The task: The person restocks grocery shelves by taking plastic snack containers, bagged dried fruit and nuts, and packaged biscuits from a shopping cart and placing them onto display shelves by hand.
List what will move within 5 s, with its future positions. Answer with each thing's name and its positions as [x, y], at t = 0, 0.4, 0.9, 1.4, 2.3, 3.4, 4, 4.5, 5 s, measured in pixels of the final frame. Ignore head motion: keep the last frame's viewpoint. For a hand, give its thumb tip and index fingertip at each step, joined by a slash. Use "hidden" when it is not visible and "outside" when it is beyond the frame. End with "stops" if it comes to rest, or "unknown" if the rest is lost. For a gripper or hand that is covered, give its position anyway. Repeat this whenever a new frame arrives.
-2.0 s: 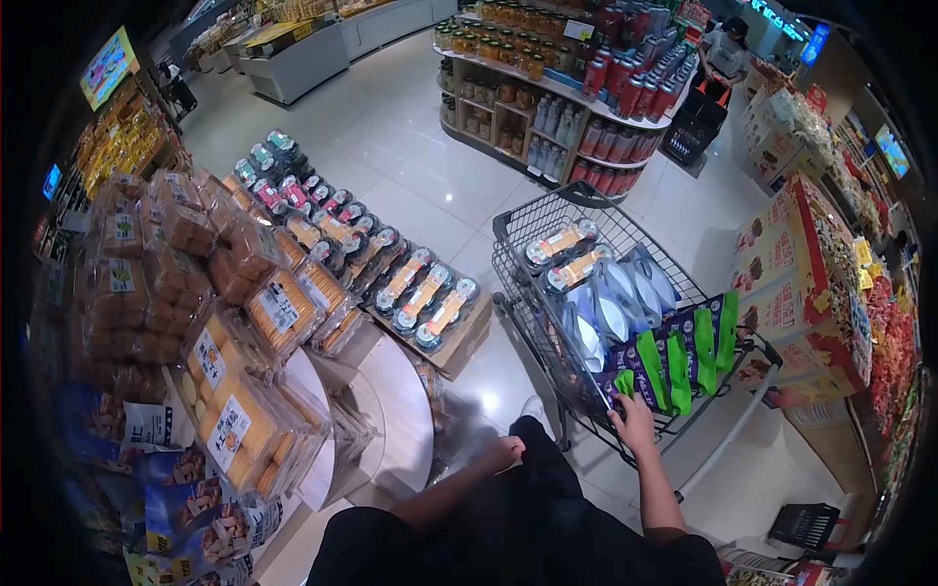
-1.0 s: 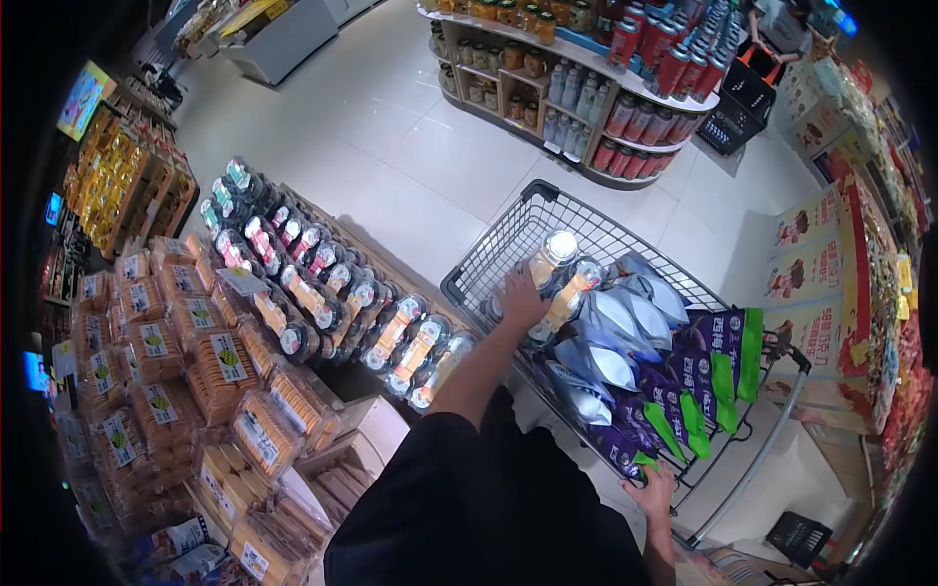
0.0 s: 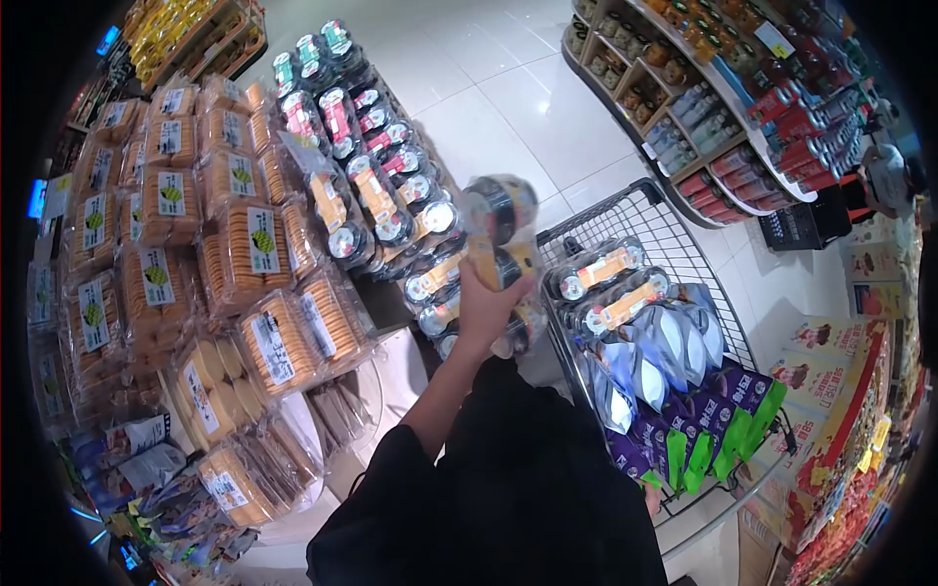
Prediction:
metal shopping cart: [660, 344] [653, 343] [648, 353] [648, 353] [650, 349] [642, 355] [637, 357] [642, 357] [647, 352]
orange-label snack cup pack: [498, 256] [425, 317] stops
orange-label snack cup pack: [627, 303] [627, 303] [627, 303] [629, 296] [459, 296] [455, 303] stops
orange-label snack cup pack: [601, 270] [601, 270] [601, 270] [601, 270] [601, 270] [601, 270] [608, 255] [635, 254] [484, 268]
left hand: [530, 281]/[490, 258] [447, 308]/[412, 323] [491, 293]/[468, 278] [633, 321]/[627, 274] [488, 293]/[447, 283] [562, 275]/[556, 275] [616, 288]/[601, 237] [643, 296]/[614, 249] [510, 269]/[470, 262]

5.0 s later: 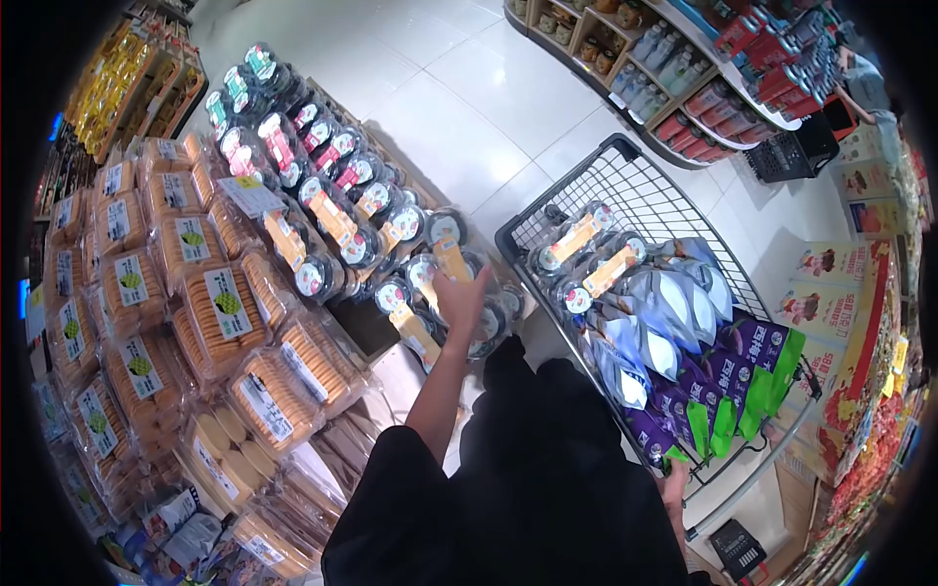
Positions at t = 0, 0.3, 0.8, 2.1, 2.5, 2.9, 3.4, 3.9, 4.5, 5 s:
metal shopping cart: [652, 315] [651, 312] [652, 310] [665, 327] [671, 328] [667, 324] [658, 302] stops
orange-label snack cup pack: [460, 271] [474, 270] [478, 271] [473, 294] stops
orange-label snack cup pack: [607, 274] [607, 274] [607, 274] [615, 272] [638, 258] [494, 311] [399, 286] [402, 283] [399, 282] [392, 284]
orange-label snack cup pack: [575, 237] [575, 237] [575, 237] [575, 237] [575, 237] [575, 237] [575, 237] [581, 256] [595, 263] [453, 359]
left hand: [488, 267]/[445, 266] [500, 266]/[442, 261] [500, 270]/[491, 249] [614, 297]/[602, 256] [648, 293]/[611, 244] [496, 342]/[475, 290] [405, 309]/[387, 267] [418, 305]/[388, 264] [418, 298]/[381, 259] [467, 363]/[463, 350]
right hand: [646, 470]/[666, 457] [644, 470]/[665, 456] [644, 470]/[666, 456] [663, 469]/[678, 455] [673, 463]/[685, 452] [690, 456]/[695, 450] [661, 412]/[661, 412] [559, 274]/[575, 279] [606, 267]/[594, 263] [522, 362]/[491, 318]

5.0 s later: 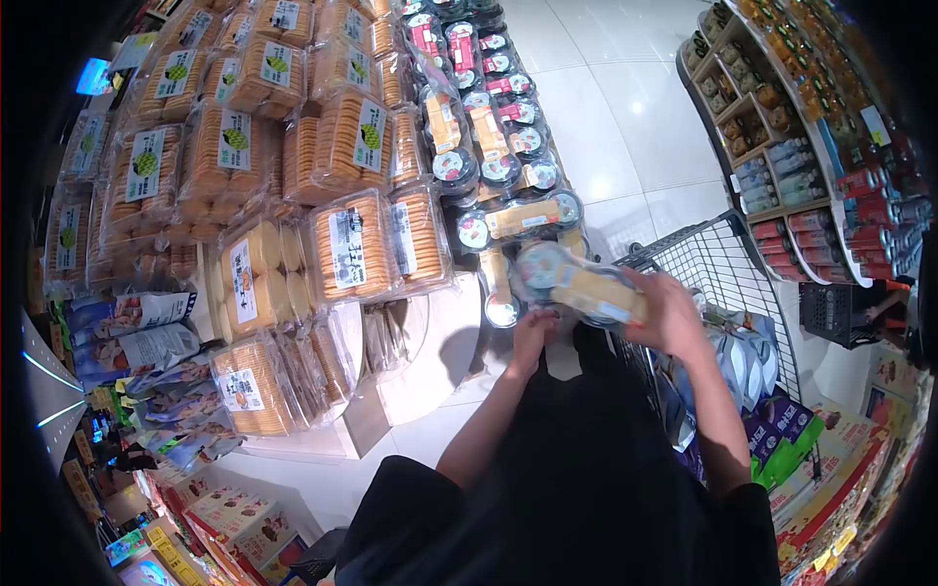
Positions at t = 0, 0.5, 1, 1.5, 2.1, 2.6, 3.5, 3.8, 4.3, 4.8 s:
metal shopping cart: [718, 344] [718, 344] [718, 344] [718, 344] [718, 344] [718, 344] [741, 349] [755, 310] [763, 231] [731, 148]
orange-label snack cup pack: [589, 289] [526, 264] [535, 262] stops
orange-label snack cup pack: [672, 317] [672, 317] [672, 315] [725, 292] [537, 326] [549, 303] stops
left hand: [549, 319]/[548, 308] [526, 268]/[549, 278] [535, 282]/[545, 287] [547, 318]/[552, 324] [532, 345]/[541, 333] [522, 307]/[544, 316] [674, 416]/[681, 395] [701, 396]/[706, 371] [768, 299]/[769, 258] [708, 232]/[685, 190]
right hand: [635, 324]/[632, 273] [599, 281]/[602, 262] [656, 304]/[672, 322] [705, 286]/[725, 290] [539, 346]/[530, 304] [635, 356]/[656, 325] [770, 506]/[788, 516] [756, 472]/[770, 474] [801, 386]/[817, 391] [805, 288]/[804, 289]

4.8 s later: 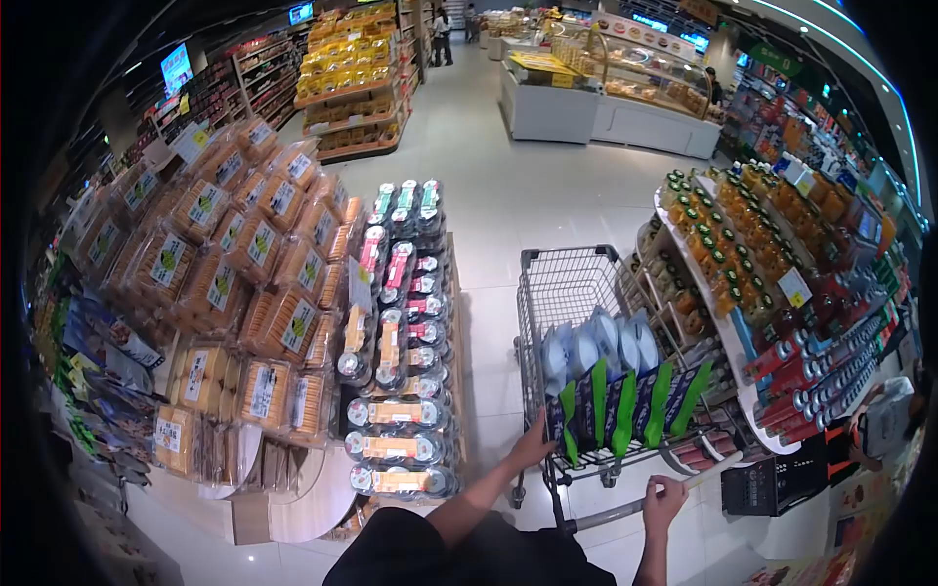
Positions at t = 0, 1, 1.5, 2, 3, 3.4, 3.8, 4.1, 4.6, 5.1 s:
metal shopping cart: [601, 366] [565, 227] [534, 186] [509, 157] [442, 132] [415, 126] [384, 120] [363, 120] [325, 133] [295, 140]
left hand: [553, 442]/[537, 407] [579, 298]/[570, 300] [553, 237]/[545, 237] [542, 187]/[534, 191] [492, 141]/[485, 148] [463, 127]/[456, 135] [428, 118]/[421, 126] [404, 115]/[396, 125] [353, 123]/[354, 133] [317, 132]/[319, 141]
right hand: [652, 484]/[651, 484] [612, 270]/[620, 277] [585, 210]/[592, 217] [558, 165]/[563, 171] [494, 127]/[499, 131] [463, 116]/[467, 119] [426, 110]/[430, 114] [401, 109]/[405, 112] [362, 119]/[368, 121] [323, 127]/[328, 128]

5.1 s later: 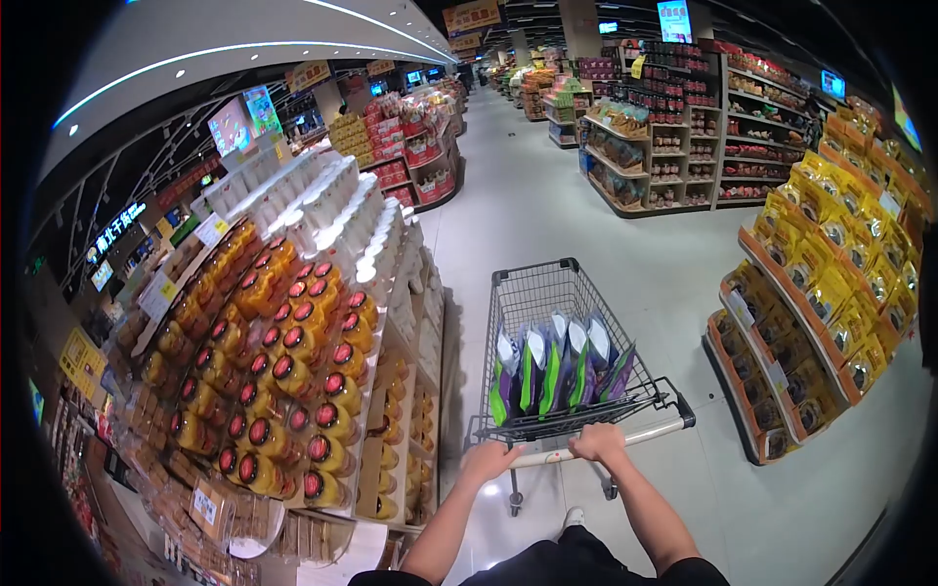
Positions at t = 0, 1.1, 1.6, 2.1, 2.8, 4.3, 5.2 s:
metal shopping cart: [557, 352] [502, 217] [499, 187] [486, 170] [457, 159] [400, 161] [370, 176]
left hand: [524, 449]/[504, 463] [504, 275]/[496, 290] [496, 234]/[490, 248] [488, 208]/[483, 219] [471, 185]/[468, 197] [422, 169]/[425, 177] [388, 185]/[388, 187]
right hand: [572, 442]/[590, 444] [543, 267]/[555, 274] [526, 226]/[534, 232] [511, 201]/[518, 205] [490, 180]/[494, 181] [433, 167]/[435, 167] [396, 172]/[398, 171]

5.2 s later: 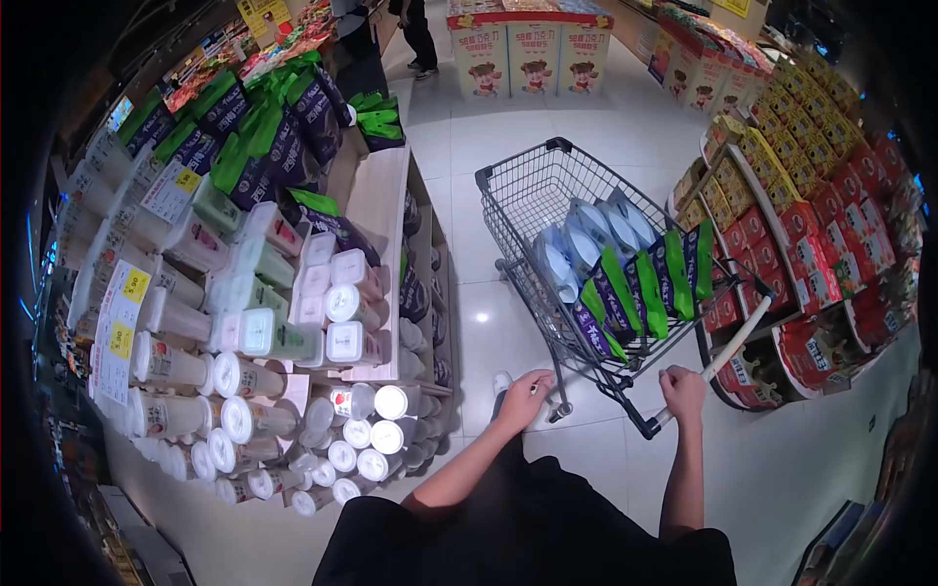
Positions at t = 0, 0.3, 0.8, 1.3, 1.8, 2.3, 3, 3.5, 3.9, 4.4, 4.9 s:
metal shopping cart: [608, 271] [598, 237] [590, 201] [562, 170] [551, 154] stops
purple and green prune bag: [595, 325] [595, 325] [622, 228] [523, 89] [349, 176] [339, 210] [342, 199] stops
purple and green prune bag: [616, 297] [616, 297] [616, 297] [616, 297] [616, 297] [616, 297] [559, 157] [353, 188] [341, 193] [350, 154] [365, 94]
purple and green prune bag: [646, 293] [646, 293] [646, 293] [646, 293] [646, 293] [646, 293] [646, 293] [646, 293] [646, 293] [659, 236] [523, 153]
left hand: [549, 379]/[551, 373] [547, 294]/[549, 288] [572, 254]/[581, 232] [575, 211]/[576, 205] [391, 215]/[397, 206] [373, 209]/[373, 213] [463, 172]/[471, 176] [407, 167]/[391, 169] [385, 176]/[364, 178] [392, 177]/[372, 181] [513, 156]/[513, 156]
right hand: [659, 373]/[666, 379] [693, 320]/[698, 328] [639, 234]/[645, 233] [567, 96]/[562, 93] [345, 165]/[349, 165] [557, 143]/[561, 131] [528, 69]/[527, 65] [335, 146]/[335, 143] [428, 135]/[427, 137] [647, 162]/[655, 162] [517, 58]/[516, 56]

